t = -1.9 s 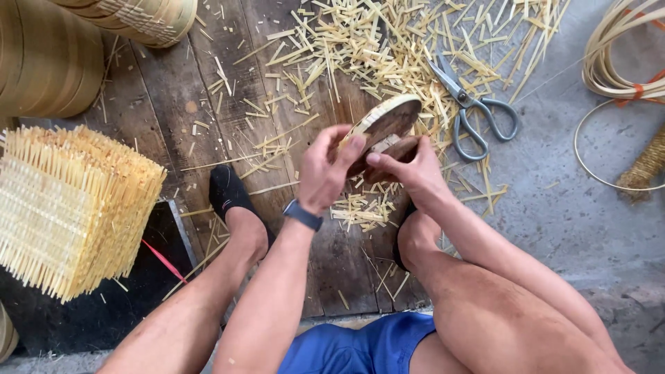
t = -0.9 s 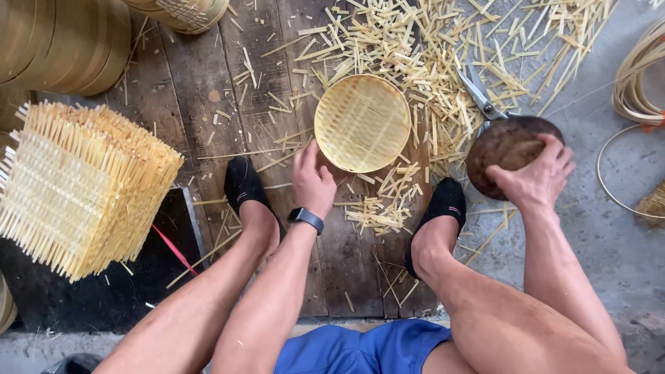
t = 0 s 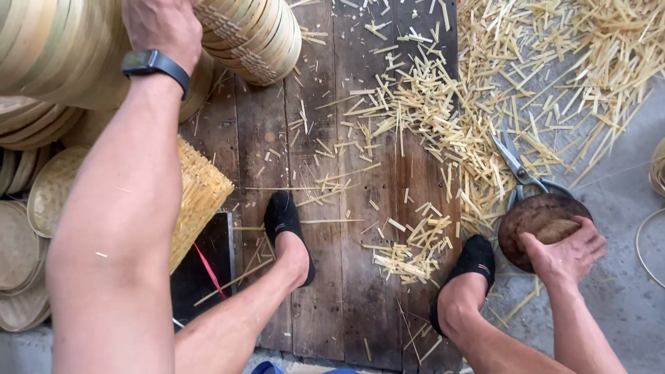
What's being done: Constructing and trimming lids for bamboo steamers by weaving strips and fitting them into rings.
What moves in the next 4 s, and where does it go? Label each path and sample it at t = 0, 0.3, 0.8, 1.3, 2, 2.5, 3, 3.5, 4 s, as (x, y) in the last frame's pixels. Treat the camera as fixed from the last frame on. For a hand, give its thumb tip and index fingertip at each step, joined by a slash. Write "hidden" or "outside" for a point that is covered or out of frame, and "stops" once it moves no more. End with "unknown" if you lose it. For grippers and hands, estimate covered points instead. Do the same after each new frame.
round dark wooden mold: (542, 229) (541, 227) (543, 229) (385, 191) (188, 198) (199, 269) outside (308, 144) (399, 187)
left hand: (337, 197)/(340, 188) (337, 195)/(335, 179) (341, 149)/(329, 122) (343, 181)/(341, 188) (156, 176)/(166, 169) unknown
right hand: (525, 236)/(579, 223) (525, 238)/(578, 221) (542, 235)/(589, 222) (460, 218)/(462, 204) (505, 329)/(516, 319) (520, 281)/(527, 271) (502, 315)/(507, 307) (533, 312)/(535, 307) (552, 208)/(575, 200)

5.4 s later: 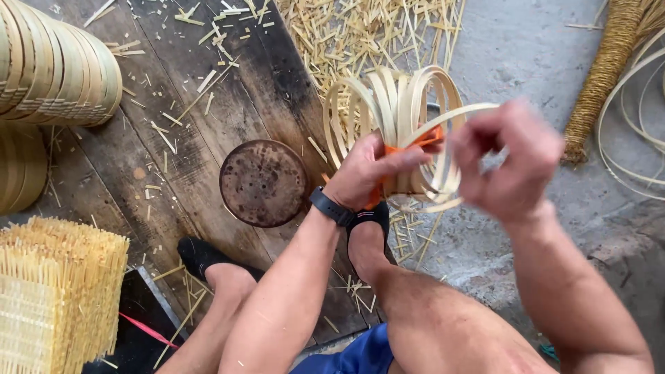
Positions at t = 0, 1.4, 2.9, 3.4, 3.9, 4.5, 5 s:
bundle of bamboo rings: (395, 135) (310, 89) (418, 208) stops
orange plastic tie: (407, 148) hidden (368, 72) stops
square woven bamboo mat: (26, 317) (26, 317) (9, 305) (28, 303) (137, 244) (272, 170) (270, 173)
left hand: (416, 155)/(427, 133) (361, 111)/(362, 89) (89, 325)/(33, 321) (43, 350)/(28, 363) unknown
right hand: (459, 125)/(472, 128) (435, 56)/(439, 8) unknown

